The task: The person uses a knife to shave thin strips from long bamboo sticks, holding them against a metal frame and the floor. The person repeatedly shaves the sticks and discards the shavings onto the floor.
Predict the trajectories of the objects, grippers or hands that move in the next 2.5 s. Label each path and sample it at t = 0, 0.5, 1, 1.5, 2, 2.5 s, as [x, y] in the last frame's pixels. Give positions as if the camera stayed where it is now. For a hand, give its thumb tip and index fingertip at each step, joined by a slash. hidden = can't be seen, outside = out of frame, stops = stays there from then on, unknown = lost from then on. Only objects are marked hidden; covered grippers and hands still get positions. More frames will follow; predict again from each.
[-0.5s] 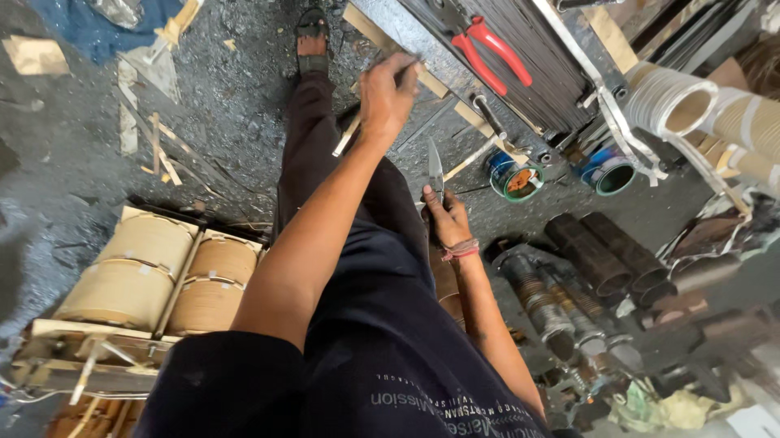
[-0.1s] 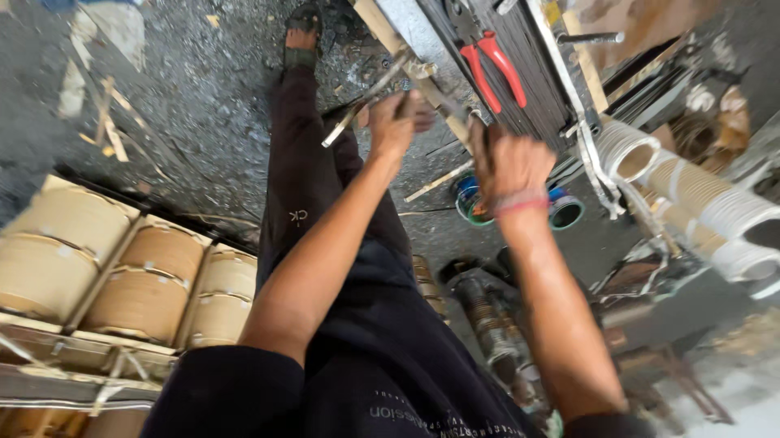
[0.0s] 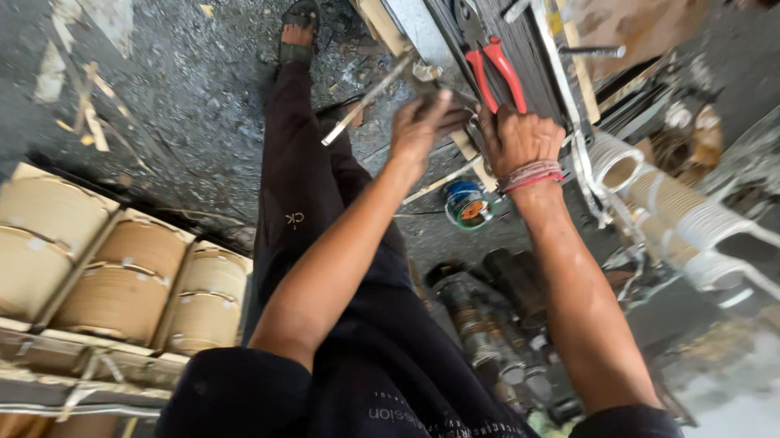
metal knife: [468, 109] [461, 79] [454, 72] [442, 90] [443, 102] [424, 119]
left hand: [442, 96]/[446, 101] [453, 81]/[461, 78] [447, 81]/[458, 81] [437, 88]/[450, 85] [432, 87]/[443, 92] [425, 94]/[426, 98]
right hand: [479, 116]/[504, 134] [481, 87]/[512, 95] [465, 77]/[504, 83] [457, 99]/[472, 126] [444, 105]/[451, 126] [420, 113]/[407, 121]

